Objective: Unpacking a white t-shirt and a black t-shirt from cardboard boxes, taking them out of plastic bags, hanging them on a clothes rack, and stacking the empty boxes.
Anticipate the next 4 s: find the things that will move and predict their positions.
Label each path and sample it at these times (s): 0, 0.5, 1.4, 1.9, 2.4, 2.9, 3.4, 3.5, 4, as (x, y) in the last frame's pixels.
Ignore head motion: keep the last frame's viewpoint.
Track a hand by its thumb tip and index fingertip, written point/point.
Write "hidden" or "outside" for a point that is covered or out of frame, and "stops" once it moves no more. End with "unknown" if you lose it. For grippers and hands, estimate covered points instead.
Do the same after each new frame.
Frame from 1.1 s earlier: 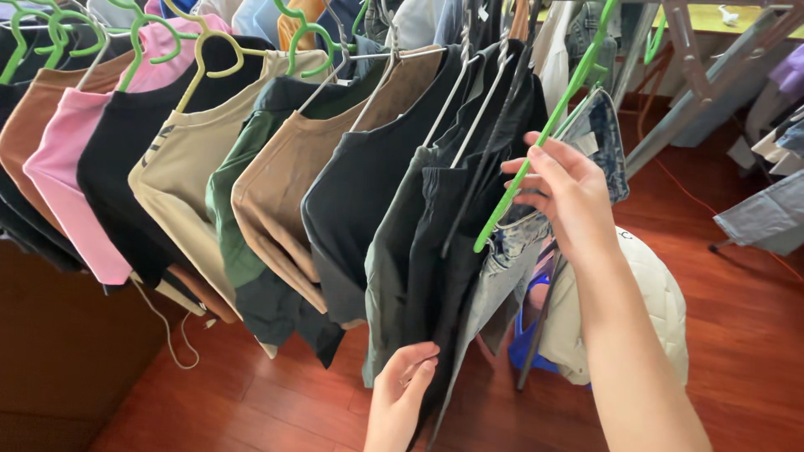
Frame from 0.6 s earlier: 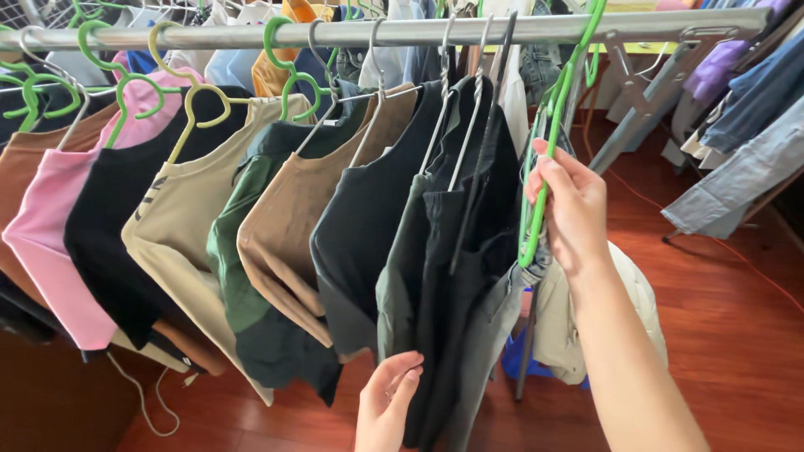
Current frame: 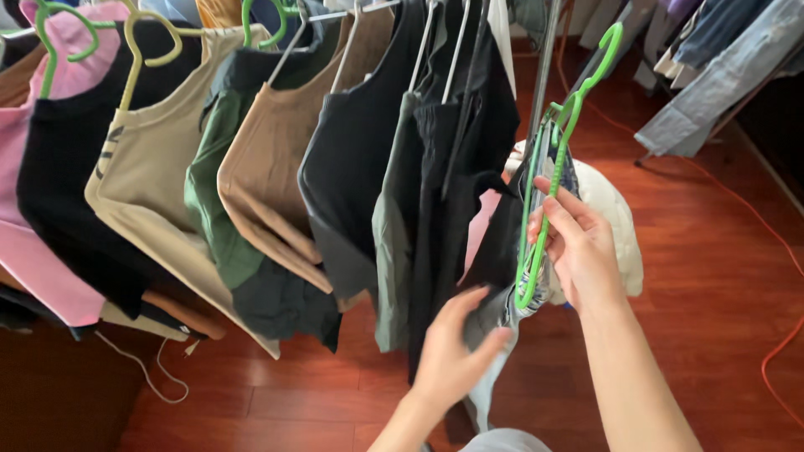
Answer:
green plastic hanger: (555, 169) (535, 242) (457, 346) (486, 370) (455, 415) (508, 362) (480, 351) (495, 345) (664, 339)
light blue jeans: (505, 320) (482, 323) (410, 449) (357, 447) (400, 424) (438, 355) (451, 352) (447, 347) (397, 405)
left hand: (502, 333)/(484, 294) (452, 351)/(448, 360) (411, 443)/(401, 421) (310, 383)/(316, 398) (398, 386)/(360, 352) (416, 312)/(412, 314) (432, 305)/(426, 312) (427, 307)/(417, 311) (370, 363)/(366, 367)
right hand: (543, 202)/(528, 182) (486, 284)/(493, 272) (402, 371)/(413, 377) (479, 372)/(454, 353) outside/(450, 434) (573, 408)/(533, 390) (542, 404)/(507, 385) (563, 407)/(521, 381) outside/(741, 425)

